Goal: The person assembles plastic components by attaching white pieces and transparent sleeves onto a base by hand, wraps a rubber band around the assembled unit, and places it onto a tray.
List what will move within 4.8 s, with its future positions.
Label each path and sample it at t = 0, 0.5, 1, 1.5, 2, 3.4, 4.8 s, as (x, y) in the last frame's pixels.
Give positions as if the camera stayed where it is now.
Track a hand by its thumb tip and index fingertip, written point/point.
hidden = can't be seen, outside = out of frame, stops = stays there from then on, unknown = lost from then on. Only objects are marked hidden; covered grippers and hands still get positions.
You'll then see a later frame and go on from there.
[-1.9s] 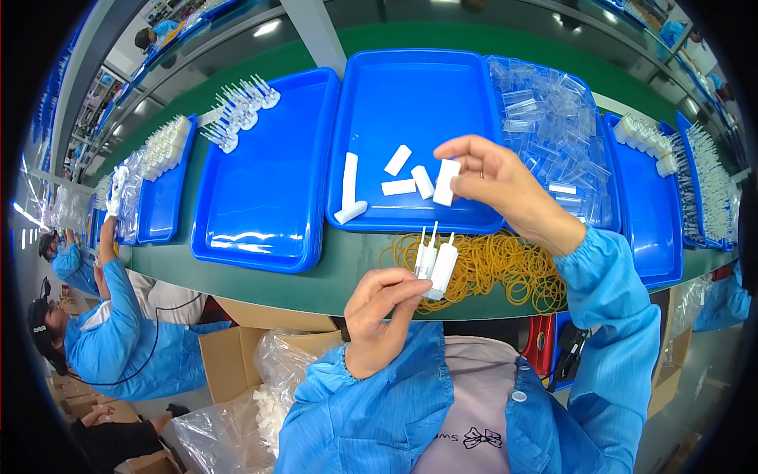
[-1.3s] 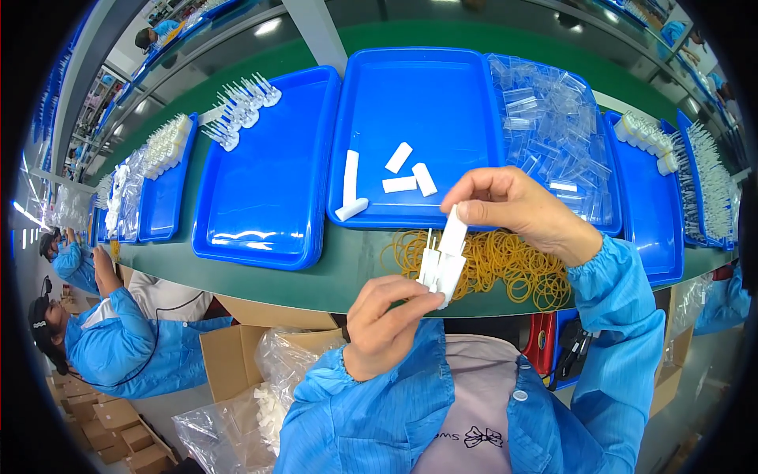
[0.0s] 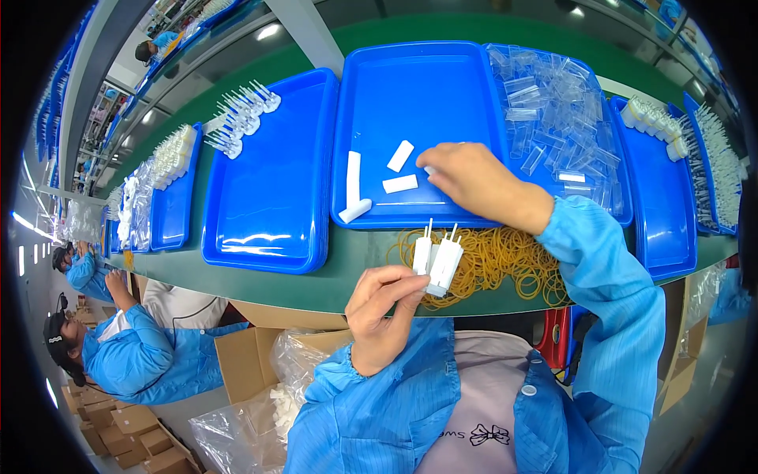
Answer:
pronged plastic base with white pieces: (436, 268) (441, 272) (455, 286) (466, 302) (435, 283) (467, 291) (461, 266)
white rectangular piece: (445, 264) (454, 272) (471, 288) hidden hidden hidden hidden
white rectangular piece: (429, 169) (442, 208) (452, 277) hidden hidden hidden hidden
transparent plastic sleeve: hidden hidden hidden hidden hidden (486, 279) (489, 242)
left hand: (421, 289)/(423, 276) (430, 300)/(434, 289) (436, 315)/(450, 312) (474, 335)/(440, 259) (435, 306)/(412, 245) (453, 301)/(450, 277) (448, 273)/(448, 254)
right hand: (430, 183)/(425, 163) (441, 183)/(429, 188) (457, 257)/(455, 260) (476, 308)/(478, 301) (537, 171)/(531, 161) (488, 273)/(495, 267) (503, 229)/(500, 223)

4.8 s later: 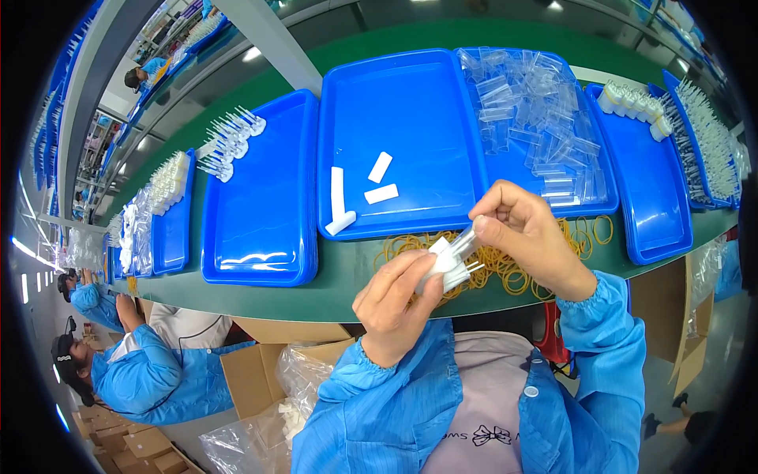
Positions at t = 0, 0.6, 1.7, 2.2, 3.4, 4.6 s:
pronged plastic base with white pieces: (443, 268) (441, 274) (460, 264) (464, 267) (430, 250) (462, 271)
transparent plastic sleeve: (465, 242) (458, 244) (480, 270) (476, 278) (440, 260) hidden
left hand: (431, 275)/(428, 257) (432, 272)/(425, 255) (452, 298)/(429, 259) (458, 301)/(436, 263) (411, 283)/(385, 233) (445, 308)/(437, 265)
right hand: (477, 228)/(475, 222) (474, 227)/(472, 223) (491, 278)/(504, 262) (489, 279)/(502, 265) (528, 163)/(518, 150) (512, 231)/(517, 205)

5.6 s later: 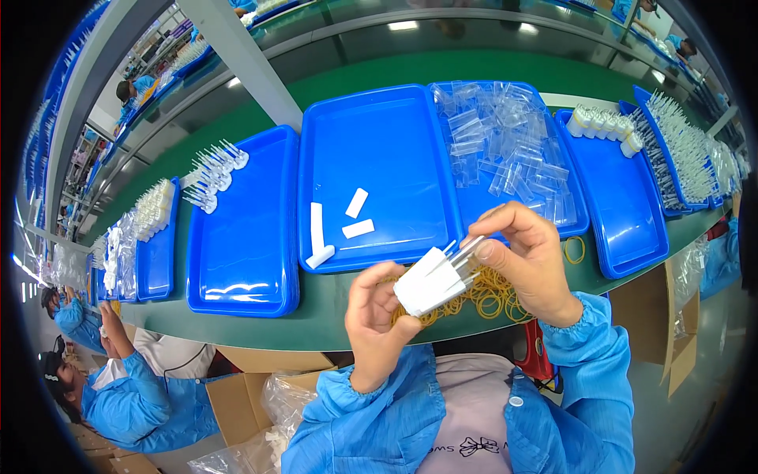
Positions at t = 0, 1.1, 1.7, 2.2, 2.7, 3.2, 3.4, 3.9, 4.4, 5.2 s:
pronged plastic base with white pieces: (429, 282) (441, 290) (433, 290) (421, 287) (438, 291) (446, 296) (450, 300) (459, 300) (464, 301) (448, 288)
transparent plastic sleeve: (456, 264) (455, 298) (448, 300) (437, 298) hidden hidden hidden hidden hidden hidden
transparent plastic sleeve: hidden hidden hidden hidden (491, 242) (480, 257) (479, 256) (484, 256) stops
left hand: (422, 316)/(388, 266) (429, 319)/(411, 282) (419, 322)/(401, 285) (408, 319)/(384, 282) (435, 327)/(415, 293) (441, 333)/(429, 295) (445, 338)/(436, 300) (448, 334)/(450, 292) (448, 335)/(457, 289) (440, 324)/(431, 299)
right hand: (475, 250)/(472, 234) (471, 291)/(476, 282) (482, 276)/(481, 259) (514, 191)/(510, 169) (499, 235)/(499, 206) (486, 255)/(484, 225) (486, 256)/(483, 225) (490, 253)/(488, 222) (492, 259)/(492, 231) (491, 260)/(495, 235)

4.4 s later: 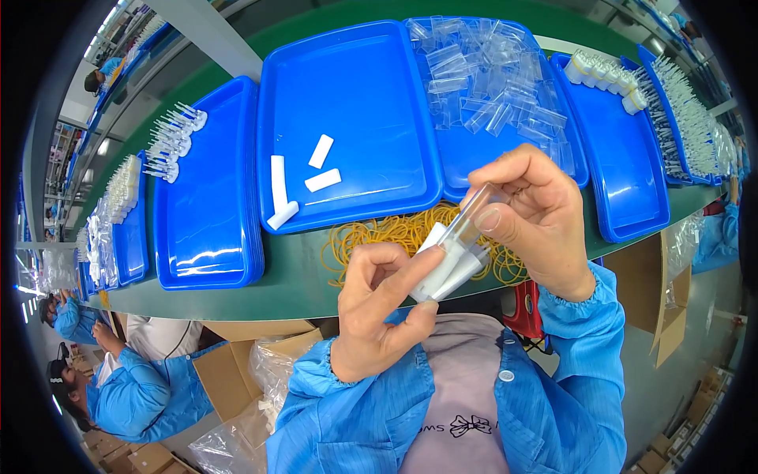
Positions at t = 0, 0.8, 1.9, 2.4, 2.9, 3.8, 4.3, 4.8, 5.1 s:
pronged plastic base with white pieces: (444, 265) (424, 249) (441, 273) (449, 286) (453, 303) (423, 247) (436, 253) (445, 261) (400, 236)
transparent plastic sleeve: (469, 219) (473, 213) (478, 296) (489, 318) (497, 327) (478, 243) (462, 265) (457, 281) (417, 246)
left hand: (426, 304)/(434, 252) (417, 291)/(404, 263) (429, 303)/(439, 291) (436, 317)/(449, 309) (444, 328)/(459, 336) (416, 291)/(374, 245) (420, 294)/(390, 244) (433, 301)/(407, 256) (381, 276)/(353, 215)
right hand: (477, 219)/(476, 182) (476, 219)/(481, 187) (482, 329)/(509, 297) (482, 355)/(518, 342) (493, 357)/(529, 335) (509, 237)/(508, 213) (491, 252)/(505, 236) (474, 277)/(488, 265) (500, 157)/(486, 140)

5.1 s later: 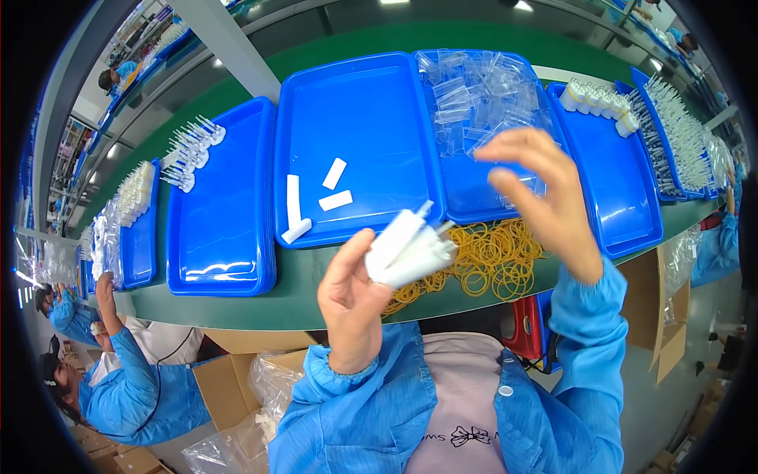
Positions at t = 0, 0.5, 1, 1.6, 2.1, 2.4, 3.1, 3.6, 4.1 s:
pronged plastic base with white pieces: (407, 250) (393, 240) (417, 247) (420, 255) (426, 261) (432, 266) (426, 258) (429, 245) (431, 257)
transparent plastic sleeve: hidden hidden (505, 207) (478, 230) (489, 248) (487, 243) (476, 237) (472, 235) (461, 266)
left hand: (390, 285)/(367, 230) (373, 272)/(376, 217) (407, 283)/(387, 241) (414, 288)/(391, 243) (417, 293)/(421, 259) (424, 300)/(430, 265) (416, 292)/(426, 256) (405, 270)/(386, 225) (419, 294)/(393, 252)
right hand: (497, 181)/(485, 166) (499, 154)/(489, 143) (512, 203)/(512, 141) (485, 241)/(492, 172) (492, 263)/(500, 196) (493, 257)/(496, 187) (487, 244)/(482, 210) (487, 238)/(483, 209) (490, 265)/(500, 246)

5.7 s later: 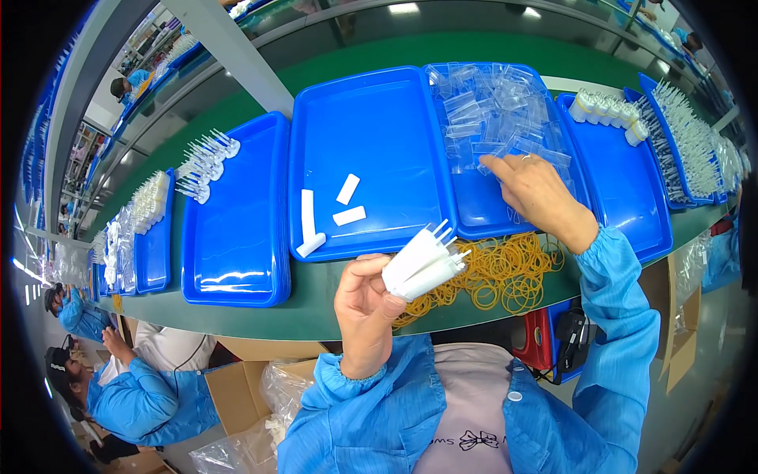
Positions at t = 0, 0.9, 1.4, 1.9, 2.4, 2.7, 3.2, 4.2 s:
pronged plastic base with white pieces: (420, 264) (426, 273) (439, 277) (442, 276) (448, 279) (445, 282) (463, 285) (398, 303)
transparent plastic sleeve: hidden (476, 248) (479, 256) (476, 259) (474, 262) (467, 277) (468, 278) hidden
left hand: (403, 299)/(384, 262) (424, 307)/(402, 270) (434, 311)/(436, 279) (438, 310)/(441, 277) (438, 312)/(440, 279) (444, 318)/(397, 259) (444, 288)/(475, 261) (390, 315)/(430, 265)
right hand: (503, 191)/(488, 170) (493, 238)/(492, 215) (496, 244)/(496, 222) (492, 243)/(491, 225) (488, 242)/(483, 227) (492, 253)/(488, 242) (480, 323)/(475, 219) (461, 324)/(445, 251)

